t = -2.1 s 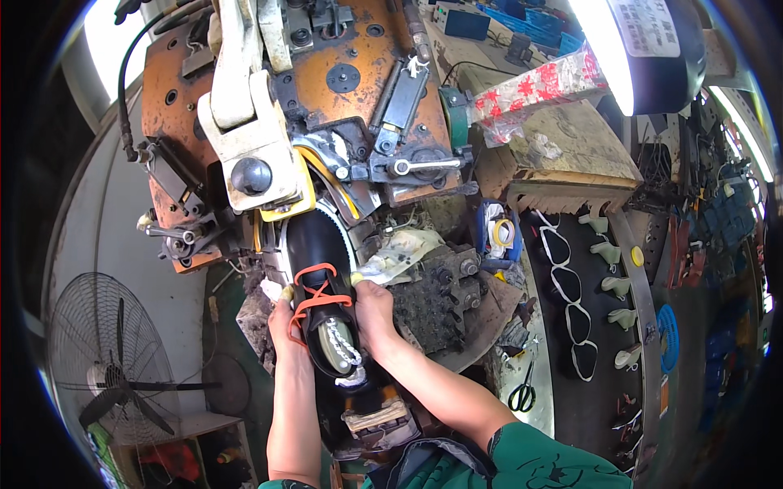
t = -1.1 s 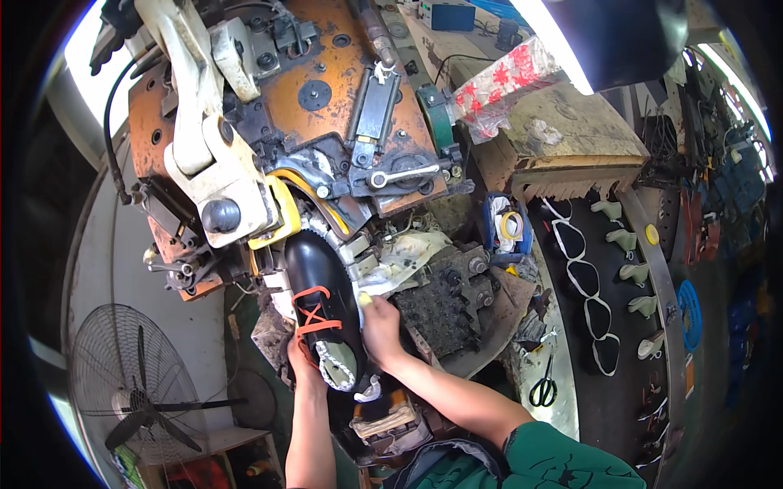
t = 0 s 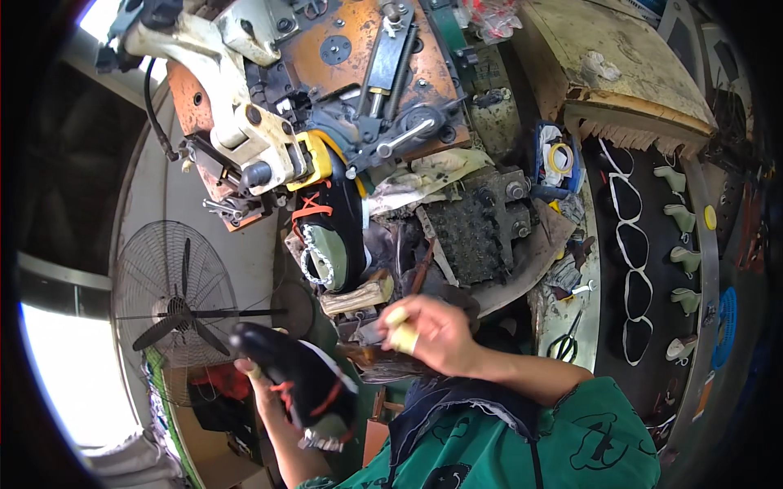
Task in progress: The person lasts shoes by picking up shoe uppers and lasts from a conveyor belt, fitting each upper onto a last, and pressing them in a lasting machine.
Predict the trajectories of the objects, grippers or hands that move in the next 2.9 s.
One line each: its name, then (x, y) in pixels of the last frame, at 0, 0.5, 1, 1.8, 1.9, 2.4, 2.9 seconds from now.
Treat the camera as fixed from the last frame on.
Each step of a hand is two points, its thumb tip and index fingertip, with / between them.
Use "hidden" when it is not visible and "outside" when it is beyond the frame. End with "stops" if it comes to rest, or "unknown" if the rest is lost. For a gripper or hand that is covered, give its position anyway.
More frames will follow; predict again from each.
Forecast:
black shoe with orange laces: (294, 381) (573, 273) (662, 339) (678, 363) stops
black upper with reddish laces: (636, 339) (636, 339) (636, 339) (623, 328) (630, 346) (647, 337) (598, 270)
green shoe last: (681, 347) (681, 347) (681, 347) (678, 301) (670, 298) (660, 297) (611, 328)
left hand: (239, 353)/(271, 332) (585, 221)/(581, 231) (679, 326)/(679, 321) (663, 294)/(675, 283) (654, 288)/(666, 278) (645, 284)/(648, 277) (603, 225)/(599, 225)
right hand: (398, 336)/(389, 315) (553, 314)/(590, 281) (634, 356)/(642, 362) (612, 325)/(617, 322) (622, 343)/(623, 341) (657, 350)/(657, 346) (611, 314)/(608, 304)

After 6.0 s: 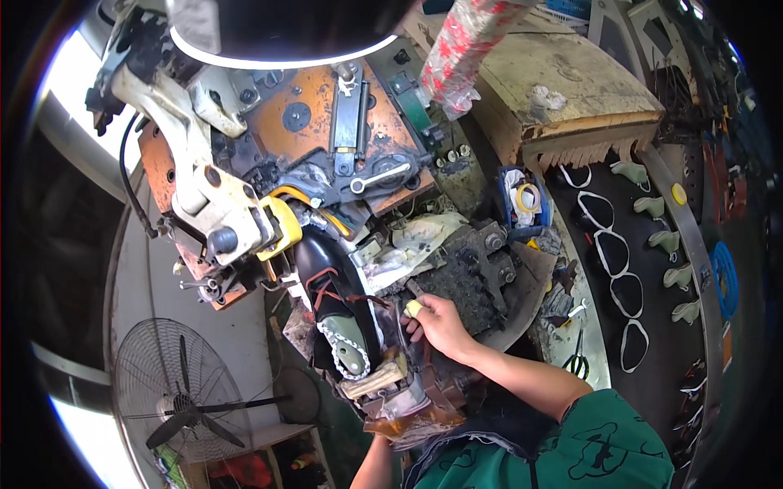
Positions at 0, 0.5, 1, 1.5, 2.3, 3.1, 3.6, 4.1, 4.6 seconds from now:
black shoe with orange laces: hidden (382, 441) (589, 323) (679, 334) (692, 371) stops
black upper with brown laces: (634, 345) (634, 345) (634, 345) (637, 336) (659, 344) (577, 295) (428, 332) (347, 289) (339, 286)
green shoe last: (686, 312) (686, 312) (686, 312) (686, 312) (669, 309) (606, 351) (474, 393) (368, 348) (348, 343)
left hand: (384, 393)/(384, 386) (326, 409)/(362, 382) (637, 297)/(632, 293) (686, 322)/(687, 314) (651, 301)/(654, 295) (579, 239)/(573, 239) (350, 285)/(370, 295) (317, 303)/(334, 302) (313, 295)/(327, 298)
right hand: (411, 308)/(406, 315) (454, 464)/(413, 414) (601, 347)/(620, 321) (641, 356)/(642, 356) (665, 350)/(666, 348) (607, 310)/(592, 316) (458, 302)/(454, 311) (379, 278)/(372, 286) (369, 277)/(361, 285)

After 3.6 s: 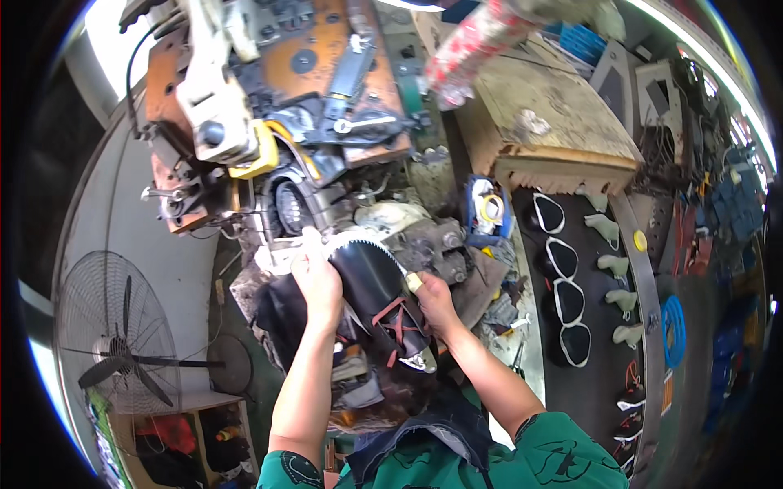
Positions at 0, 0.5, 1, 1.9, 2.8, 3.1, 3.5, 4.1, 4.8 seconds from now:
black upper with reddish laces: hidden hidden hidden hidden hidden hidden (344, 413) (614, 319) (628, 398)
black upper with brown laces: (377, 297) (301, 244) (294, 240) (294, 238) (285, 247) (285, 247) (285, 247) hidden hidden
green shoe last: (420, 359) (313, 302) (294, 294) (296, 293) (285, 290) (285, 290) (285, 290) hidden hidden
left hand: (309, 230)/(326, 246) (269, 254)/(286, 257) (266, 247)/(279, 252) (270, 255)/(283, 259) (324, 365)/(324, 357) (322, 400)/(320, 386) (259, 338)/(296, 321) (593, 304)/(592, 300) (625, 333)/(633, 317)
right hand: (410, 273)/(404, 283) (335, 238)/(327, 245) (326, 236)/(316, 243) (329, 238)/(322, 244) (374, 258)/(368, 264) (369, 276)/(365, 283) (389, 388)/(370, 356) (563, 337)/(577, 328) (575, 350)/(575, 350)

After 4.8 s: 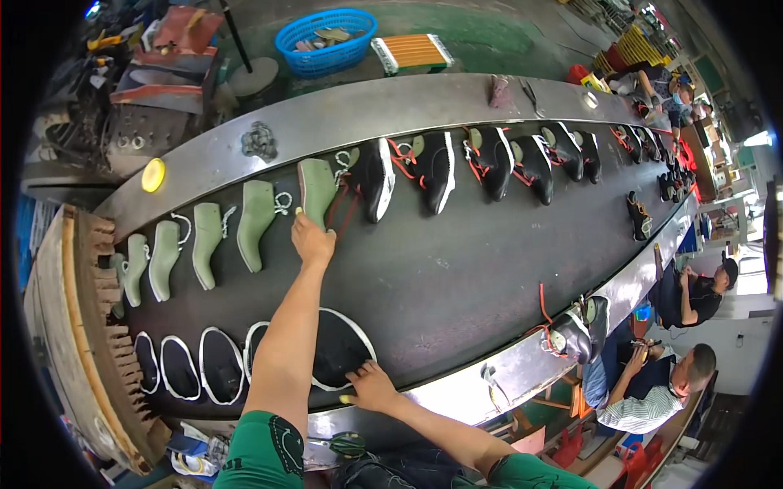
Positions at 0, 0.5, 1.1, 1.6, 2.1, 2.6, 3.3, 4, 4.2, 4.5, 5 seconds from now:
black upper with brown laces: (339, 350) (362, 407) outside outside outside outside outside outside stops
green shoe last: (316, 191) (314, 313) outside outside outside outside outside stops
left hand: (326, 226)/(295, 210) (303, 347)/(299, 328) outside outside outside outside outside outside outside outside unknown
right hand: (351, 387)/(351, 377) (372, 408)/(371, 403) (331, 482)/(328, 482) outside outside outside outside outside outside outside outside

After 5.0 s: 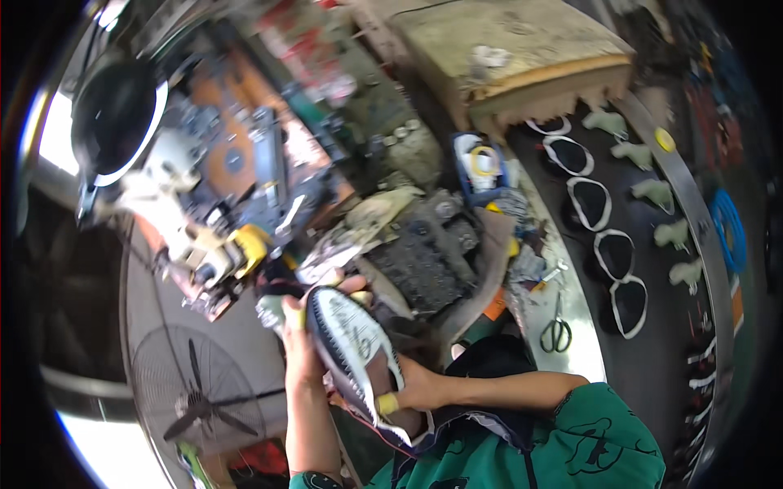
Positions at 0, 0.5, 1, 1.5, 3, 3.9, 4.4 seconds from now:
black upper with brown laces: (365, 364) (583, 291) (696, 329) stops
black upper with orange laces: (628, 306) (628, 306) (637, 289) (638, 306) (371, 300) (297, 277) (299, 276)
green shoe last: (686, 273) (686, 273) (693, 260) (673, 245) (414, 360) (306, 326) (313, 322)
left hand: (279, 296)/(335, 278) (615, 269)/(614, 258) (676, 264)/(676, 260) (658, 245)/(657, 236) (299, 260)/(316, 259) (275, 291)/(283, 290) (278, 297)/(285, 290)
right hand: (373, 411)/(354, 346) (580, 311)/(602, 302) (636, 305)/(638, 305) (632, 323)/(635, 315) (403, 277)/(400, 285) (317, 270)/(312, 276) (324, 270)/(320, 275)

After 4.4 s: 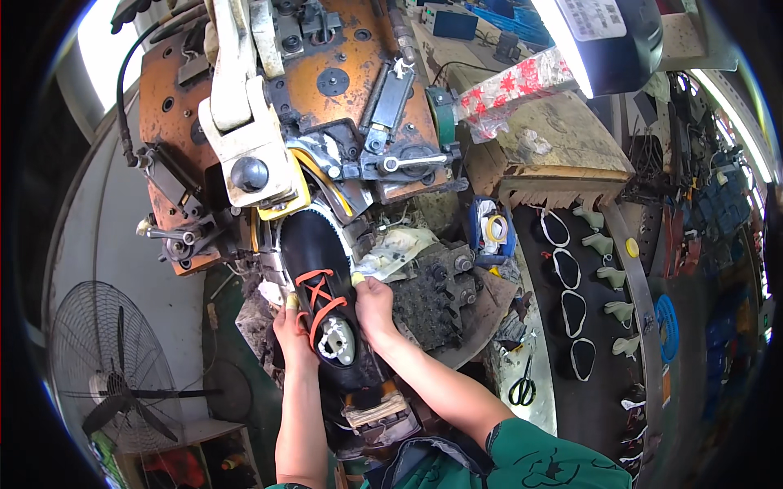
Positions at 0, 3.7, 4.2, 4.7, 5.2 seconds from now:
black upper with black laces: (582, 358) (606, 364) (574, 325) (521, 312) (403, 342)
green shoe last: (625, 347) (612, 327) (588, 362) (534, 376) (469, 384)
left hand: (288, 300)/(297, 294) (597, 318)/(601, 313) (585, 289)/(582, 287) (534, 246)/(519, 247) (315, 265)/(336, 297)
right hand: (356, 282)/(347, 286) (611, 367)/(610, 365) (590, 357)/(588, 349) (537, 318)/(530, 313) (428, 334)/(410, 330)

